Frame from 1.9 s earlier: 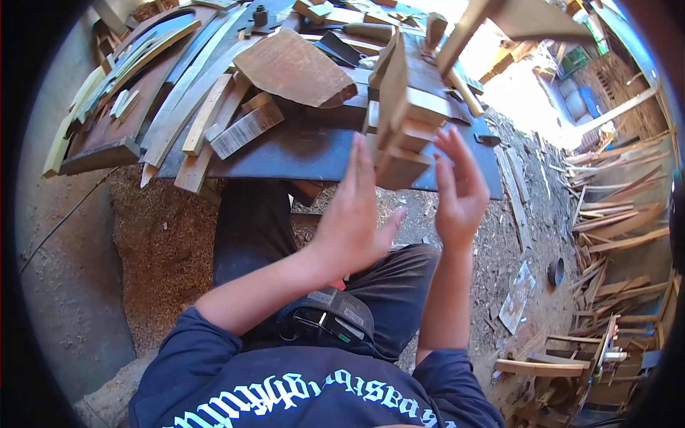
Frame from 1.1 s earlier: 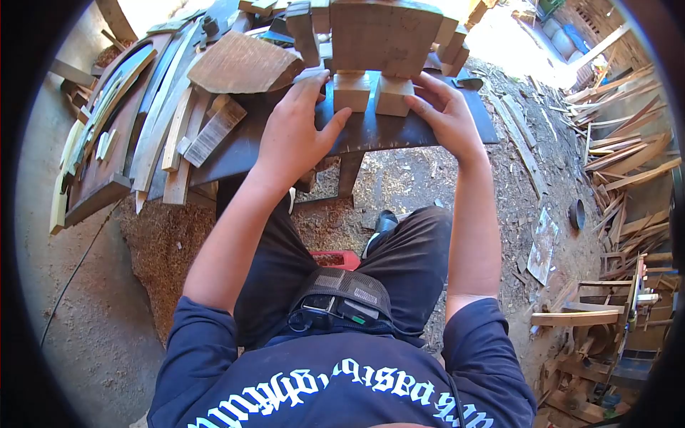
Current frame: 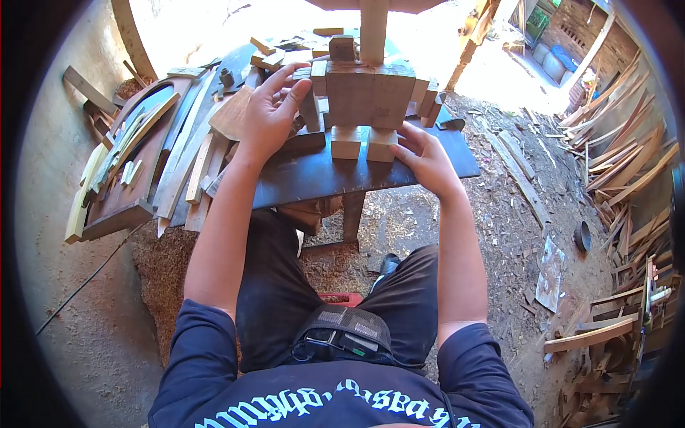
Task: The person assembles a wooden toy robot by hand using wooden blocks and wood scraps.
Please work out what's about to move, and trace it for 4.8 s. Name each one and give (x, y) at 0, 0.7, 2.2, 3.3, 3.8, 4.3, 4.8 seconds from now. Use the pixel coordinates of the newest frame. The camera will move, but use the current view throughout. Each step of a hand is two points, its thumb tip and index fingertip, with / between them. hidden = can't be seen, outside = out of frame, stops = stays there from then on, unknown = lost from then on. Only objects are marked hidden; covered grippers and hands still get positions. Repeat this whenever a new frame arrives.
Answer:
wooden toy robot: (368, 96) (366, 98) (369, 78) (367, 78) (371, 90) stops
left hand: (308, 84)/(306, 68) (340, 171)/(335, 141) (356, 138)/(331, 123) (354, 140)/(331, 126) (346, 147)/(333, 129) (356, 147)/(332, 115) (350, 150)/(334, 119)
right hand: (390, 149)/(388, 119) (381, 147)/(391, 115) (382, 128)/(385, 119) (369, 137)/(388, 126) (366, 150)/(385, 132) (374, 141)/(386, 120) (380, 142)/(387, 121)

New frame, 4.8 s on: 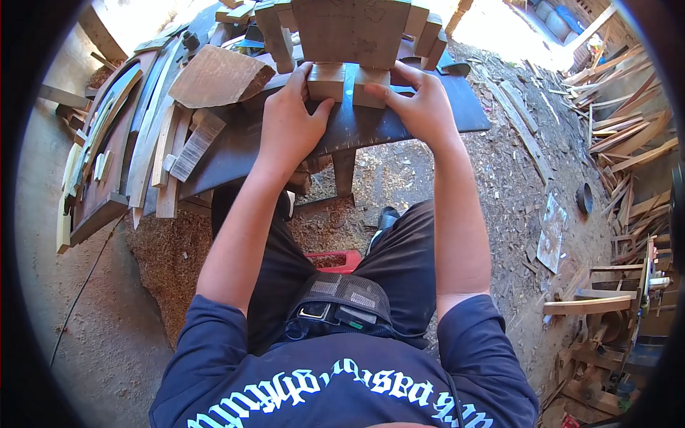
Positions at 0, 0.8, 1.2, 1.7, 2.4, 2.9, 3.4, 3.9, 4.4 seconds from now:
left hand: (331, 101)/(310, 66) (333, 103)/(308, 65) (330, 102)/(307, 66) (329, 103)/(308, 71) (325, 102)/(308, 72) (336, 102)/(314, 61) (343, 96)/(308, 77) (354, 84)/(310, 83) (348, 73)/(305, 81)
right hand: (367, 89)/(376, 64) (373, 86)/(375, 65) (371, 87)/(375, 61) (370, 90)/(378, 63) (368, 92)/(377, 64) (371, 78)/(373, 65) stops

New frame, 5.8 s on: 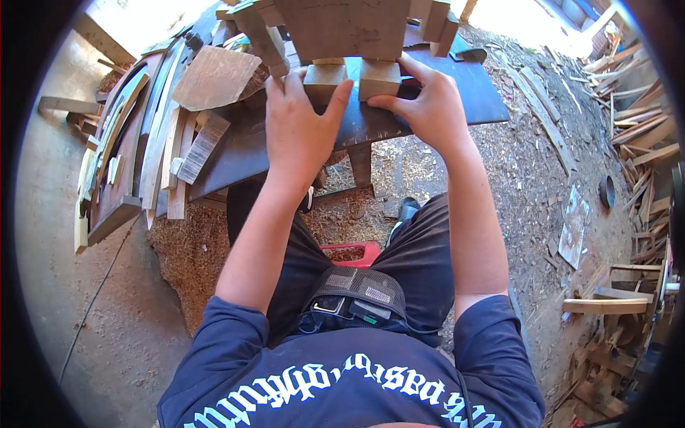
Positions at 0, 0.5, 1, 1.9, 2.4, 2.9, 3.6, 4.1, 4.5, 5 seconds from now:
wooden toy robot: (348, 27) (354, 28) (356, 28) (358, 24) (360, 19) (360, 21) (359, 23) (360, 25) (354, 24) (217, 114)
left hand: (347, 83)/(300, 75) (346, 85)/(308, 66) (344, 85)/(304, 67) (343, 83)/(305, 69) (345, 84)/(302, 65) (345, 84)/(301, 66) (345, 85)/(301, 69) (347, 87)/(304, 68) (341, 86)/(309, 63) (340, 143)/(298, 74)
right hand: (372, 101)/(386, 51) (355, 87)/(392, 60) (360, 67)/(392, 54) (357, 63)/(390, 49) (362, 65)/(395, 55) (352, 72)/(382, 69) (356, 82)/(385, 57) (357, 81)/(394, 59) (371, 102)/(385, 51) (336, 151)/(346, 115)

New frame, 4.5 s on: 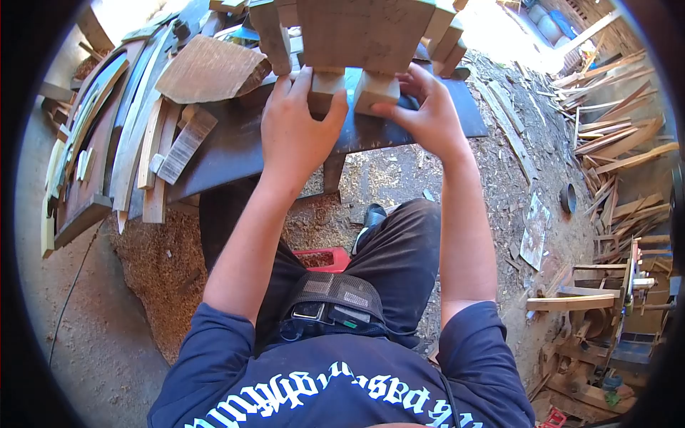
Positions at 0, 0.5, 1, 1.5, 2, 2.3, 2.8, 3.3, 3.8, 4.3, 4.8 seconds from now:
wooden toy robot: (362, 34) (229, 104) (233, 113) (235, 98) (262, 92) (339, 45) (366, 25) (371, 31) (396, 29) (372, 38) (371, 38)
left hand: (342, 93)/(310, 66) (339, 150)/(301, 77) (327, 161)/(299, 91) (319, 165)/(297, 96) (349, 161)/(351, 107) (382, 121)/(369, 94) (344, 110)/(317, 50) (324, 90)/(309, 58) (341, 108)/(329, 64) (335, 110)/(314, 82) (301, 106)/(303, 77)
right hand: (368, 112)/(384, 63) (339, 158)/(358, 124) (351, 176)/(368, 117) (342, 170)/(363, 125) (368, 159)/(380, 118) (383, 140)/(397, 76) (379, 88)/(395, 61) (389, 82)/(400, 70) (407, 75)/(417, 59) (395, 87)/(400, 72) (412, 95)/(415, 68)

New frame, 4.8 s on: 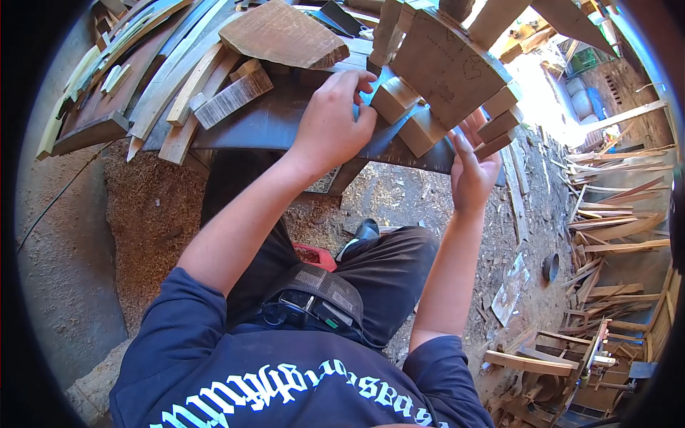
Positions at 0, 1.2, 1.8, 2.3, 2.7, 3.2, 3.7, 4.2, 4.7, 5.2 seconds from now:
wooden toy robot: (447, 71) (447, 71) (451, 77) (451, 76) (452, 77) (453, 75) (451, 77) (455, 77) (461, 78) (467, 82)
left hand: (362, 104)/(373, 79) (341, 113)/(350, 122) (338, 112)/(348, 123) (331, 100)/(344, 106) (381, 132)/(400, 107) (381, 126)/(391, 102) (377, 130)/(392, 105) (376, 123)/(389, 108) (374, 128)/(384, 101) (361, 127)/(379, 100)
right hand: (460, 131)/(469, 109) (482, 203)/(497, 195) (506, 98)/(515, 78) (522, 105)/(533, 82) (507, 91)/(506, 73) (511, 87)/(512, 72) (524, 96)/(533, 75) (514, 95)/(518, 80) (519, 93)/(525, 77) (473, 223)/(462, 222)

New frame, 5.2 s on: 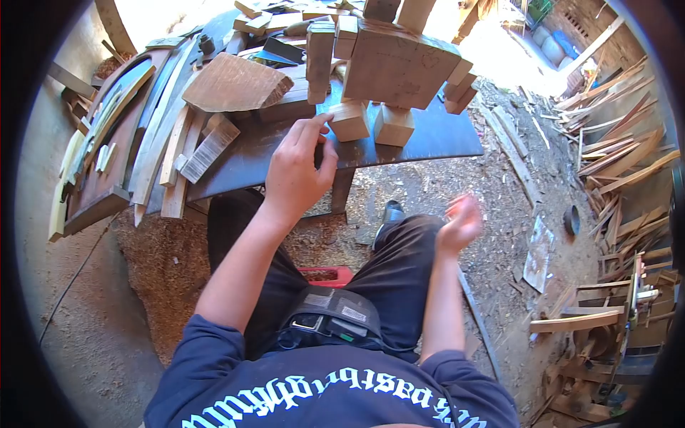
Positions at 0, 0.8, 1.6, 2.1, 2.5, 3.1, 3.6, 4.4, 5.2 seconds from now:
flat angular wood slab: (237, 85) (237, 85) (219, 89) (182, 75) (182, 93) (202, 67) stops
wooden robot head block with ears: (209, 148) (209, 148) (209, 148) (209, 148) (209, 148) (222, 89) (442, 59) (429, 59) (428, 56)
left hand: (320, 143)/(327, 115) (294, 200)/(297, 193) (227, 121)/(232, 67) (181, 83)/(184, 60) (174, 127)/(171, 109) (209, 124)/(209, 76) (394, 70)/(439, 35) (396, 74)/(425, 39) (404, 68)/(427, 31)
right hand: (465, 199)/(454, 201) (400, 235)/(401, 233) (401, 221)/(401, 221) (402, 219)/(404, 221) (403, 221)/(404, 221) (404, 223)/(406, 225) stops

